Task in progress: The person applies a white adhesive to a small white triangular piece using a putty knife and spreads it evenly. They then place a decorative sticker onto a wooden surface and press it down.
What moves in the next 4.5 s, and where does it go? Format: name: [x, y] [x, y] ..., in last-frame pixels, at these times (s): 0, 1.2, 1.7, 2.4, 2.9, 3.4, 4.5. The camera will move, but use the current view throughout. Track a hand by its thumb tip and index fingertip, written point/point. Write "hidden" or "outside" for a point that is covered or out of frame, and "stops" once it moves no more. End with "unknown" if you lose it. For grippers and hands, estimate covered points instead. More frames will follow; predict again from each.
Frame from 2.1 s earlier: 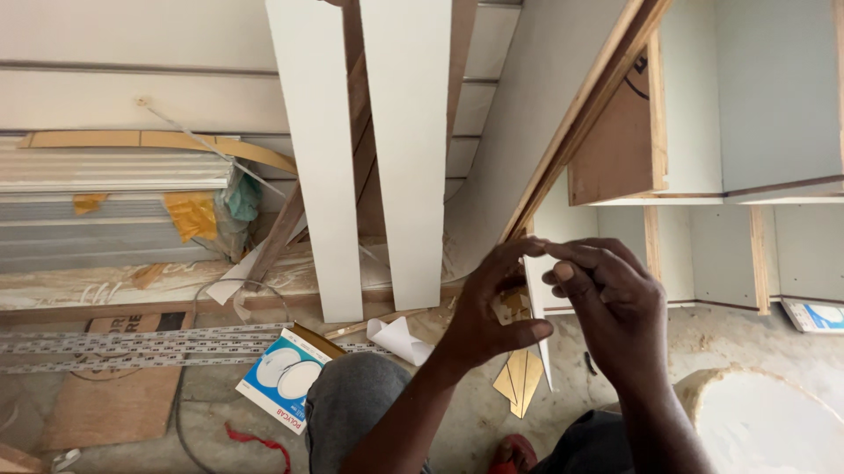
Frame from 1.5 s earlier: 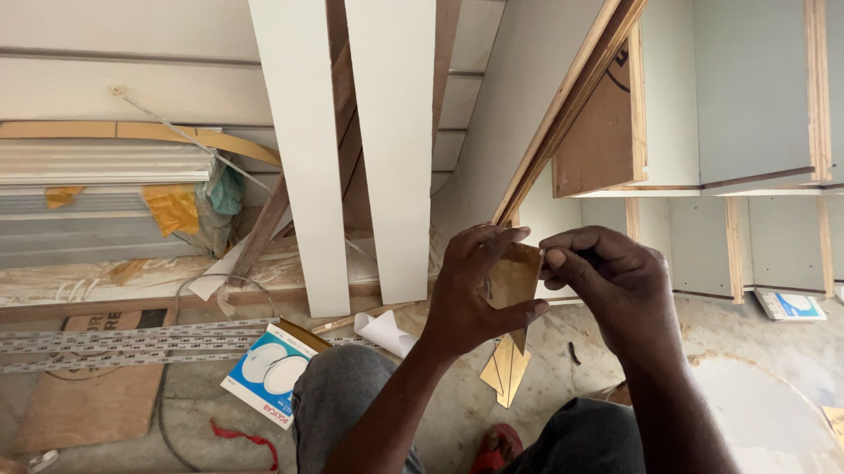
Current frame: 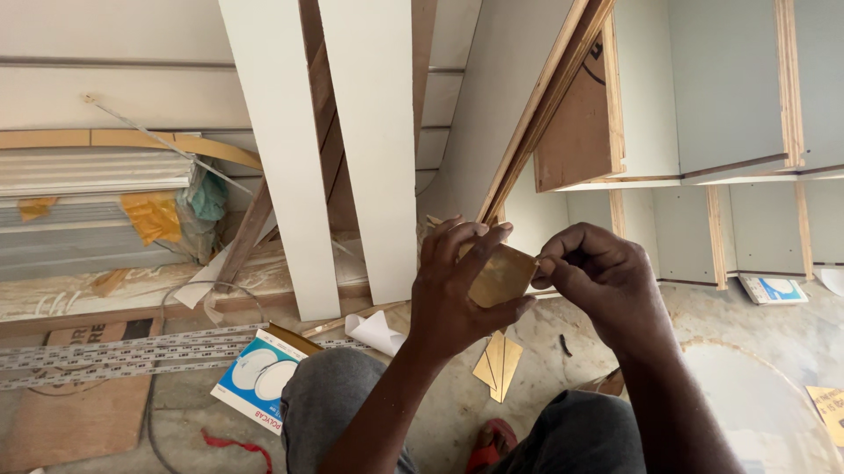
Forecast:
white four-sided laminate piece: [501, 276] [464, 271] [469, 274] [476, 269] [478, 266] [542, 255] [499, 272]
white backing paper sheet: hidden [463, 272] [469, 274] [476, 269] [478, 266] [544, 255] [516, 268]
left hand: [532, 301]/[505, 228] [410, 232]/[455, 196] [425, 238]/[453, 201] [433, 234]/[472, 202] [426, 234]/[458, 204] [479, 270]/[489, 251] [416, 237]/[462, 217]
right hand: [545, 265]/[546, 264] [476, 346]/[476, 326] [467, 351]/[473, 340] [478, 330]/[486, 328] [470, 330]/[476, 322] [504, 274]/[508, 276] [507, 282]/[507, 286]

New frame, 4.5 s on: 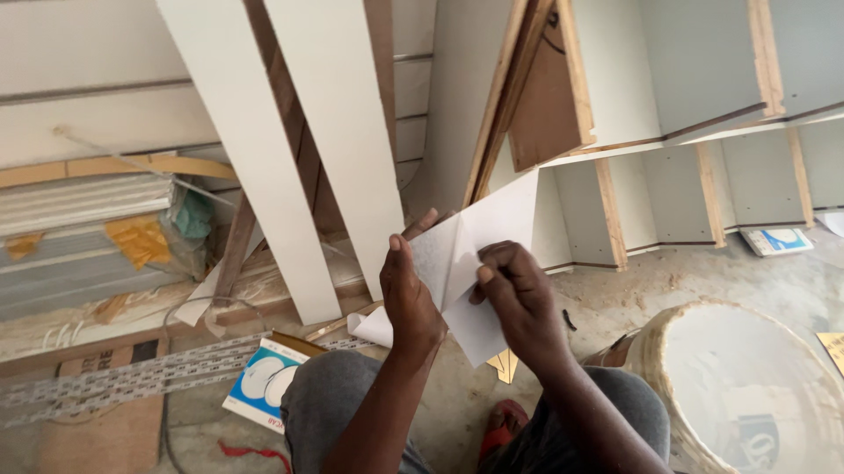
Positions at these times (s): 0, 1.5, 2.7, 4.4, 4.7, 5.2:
white four-sided laminate piece: [475, 263] [336, 214] [395, 224] hidden [500, 249] [518, 237]
white backing paper sheet: [491, 257] [494, 269] [496, 350] stops
left hand: [387, 240]/[433, 215] [228, 256]/[259, 204] [292, 244]/[322, 197] unknown
right hand: [483, 271]/[483, 276] [544, 251]/[547, 254] [471, 268]/[463, 276] outside outside outside

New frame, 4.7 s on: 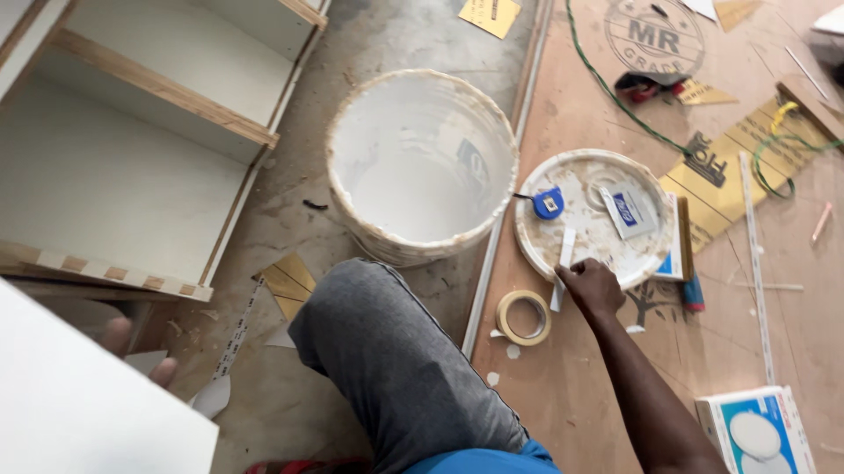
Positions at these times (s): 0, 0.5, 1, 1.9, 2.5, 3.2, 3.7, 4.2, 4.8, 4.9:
white four-sided laminate piece: [86, 402] [83, 372] [202, 312] [212, 272] [224, 265] [259, 254] [276, 262] [260, 286] [246, 306] [243, 306]
narrow glue applicator strip: [563, 266] [563, 164] [543, 167] [497, 175] [504, 151] [480, 170] [353, 206] [306, 211] [343, 165] [346, 169]
left hand: outside/[10, 300] outside/[50, 288] [57, 371]/[192, 244] [97, 325]/[207, 202] [125, 306]/[220, 203] [160, 288]/[255, 194] [169, 287]/[269, 197] [121, 317]/[239, 214] [111, 329]/[231, 230] [107, 329]/[232, 231]
right hand: [559, 270]/[576, 276] [583, 185]/[577, 175] [443, 221]/[447, 219] [538, 208]/[522, 188] [538, 178]/[539, 166] [506, 204]/[492, 202] [414, 226]/[402, 209] [368, 210]/[341, 207] [412, 168]/[376, 168] [405, 181]/[381, 179]

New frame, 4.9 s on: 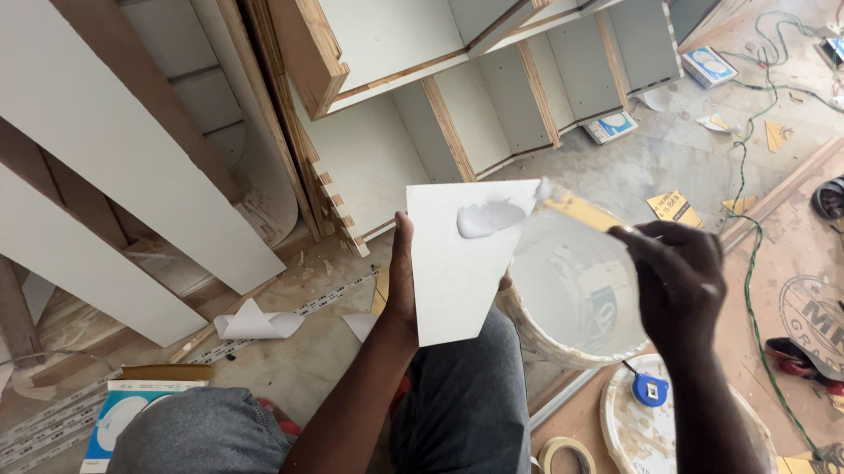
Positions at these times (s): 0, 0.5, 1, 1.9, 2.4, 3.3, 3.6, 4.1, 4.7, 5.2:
white four-sided laminate piece: [463, 255] [464, 245] [457, 250] [386, 241] [454, 231] [465, 243] [465, 244] [476, 232] [458, 206] [450, 218]
narrow glue applicator strip: [587, 215] [537, 265] [546, 257] [539, 292] [622, 275] [670, 288] [647, 299] [528, 288] [580, 298] [577, 297]
left hand: [395, 212]/[484, 206] [388, 214]/[473, 197] [380, 220]/[463, 203] [321, 232]/[374, 203] [392, 209]/[459, 188] [404, 227]/[463, 201] [407, 225]/[462, 198] [407, 215]/[482, 186] [388, 204]/[459, 167] [378, 212]/[432, 176]
right hand: [621, 248]/[613, 235] [592, 285]/[581, 267] [607, 270]/[596, 252] [545, 290]/[542, 290] [648, 321]/[644, 299] [667, 332]/[662, 312] [651, 337]/[642, 314] [570, 326]/[564, 308] [618, 349]/[612, 325] [610, 347]/[603, 322]

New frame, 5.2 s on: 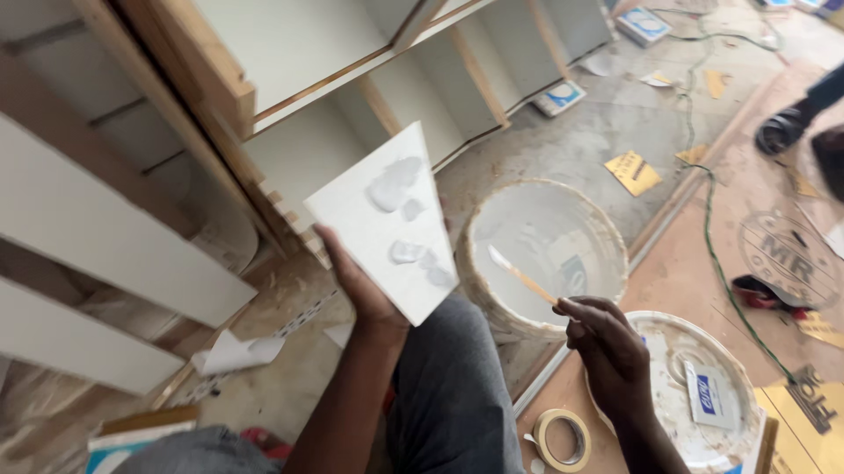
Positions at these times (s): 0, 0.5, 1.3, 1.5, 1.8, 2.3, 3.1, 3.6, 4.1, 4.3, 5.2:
white four-sided laminate piece: [393, 221] [409, 227] [327, 241] [317, 271] [313, 275] [321, 264] [321, 262] [334, 261] [337, 240] [297, 240] [278, 239]
narrow glue applicator strip: [527, 282] [482, 262] [716, 277] [691, 352] [670, 386] [640, 391] [640, 391] [640, 391] hidden hidden hidden
white spreader card with blue logo: [712, 395] [712, 395] [712, 395] [712, 395] [712, 395] [712, 395] [720, 346] [748, 355] [477, 283] [302, 287] [204, 337]
left hand: [314, 228]/[371, 182] [328, 225]/[409, 178] [254, 246]/[306, 195] [279, 235]/[325, 201] [282, 228]/[329, 195] [284, 225]/[336, 192] [283, 231]/[341, 195] [349, 249]/[333, 217] [260, 269]/[306, 219] [216, 270]/[295, 199] [212, 278]/[283, 205]
right hand: [574, 325]/[564, 301] [539, 290]/[524, 272] [721, 325]/[711, 321] [691, 380]/[683, 380] [663, 408]/[660, 406] [709, 376]/[725, 375] [708, 367]/[736, 367] [736, 392]/[743, 385] [555, 296]/[570, 281] [439, 268]/[443, 251] [380, 289]/[375, 271]

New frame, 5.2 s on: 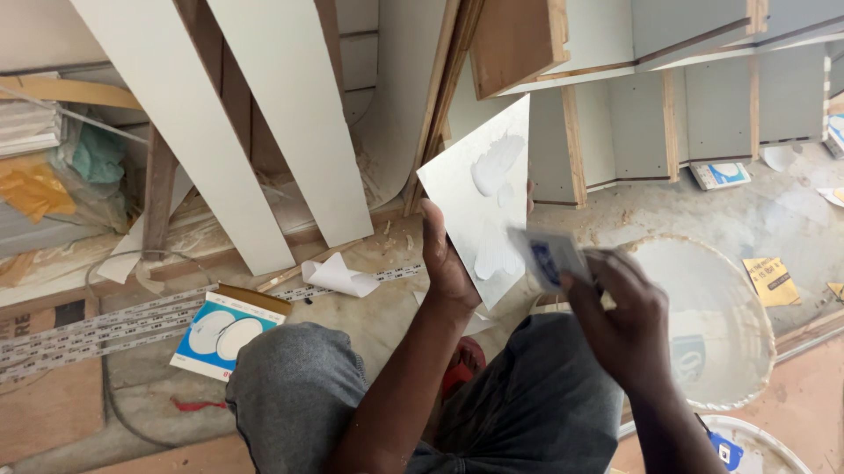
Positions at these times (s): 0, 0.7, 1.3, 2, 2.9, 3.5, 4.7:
white four-sided laminate piece: [484, 195] [504, 219] [509, 227] [524, 236] [491, 205] [488, 203] [470, 185]
white spreader card with blue logo: [557, 262] [559, 211] [566, 206] [612, 209] [545, 251] [532, 266] [545, 316]
left hand: [423, 206]/[491, 166] [450, 236]/[515, 195] [462, 248]/[532, 226] [476, 252]/[529, 214] [442, 223]/[495, 166] [444, 224]/[486, 157] [413, 205]/[464, 137]
right hand: [567, 279]/[567, 260] [557, 239]/[564, 222] [570, 223]/[577, 206] [617, 231]/[621, 215] [556, 285]/[562, 269] [551, 296]/[553, 277] [558, 334]/[555, 313]

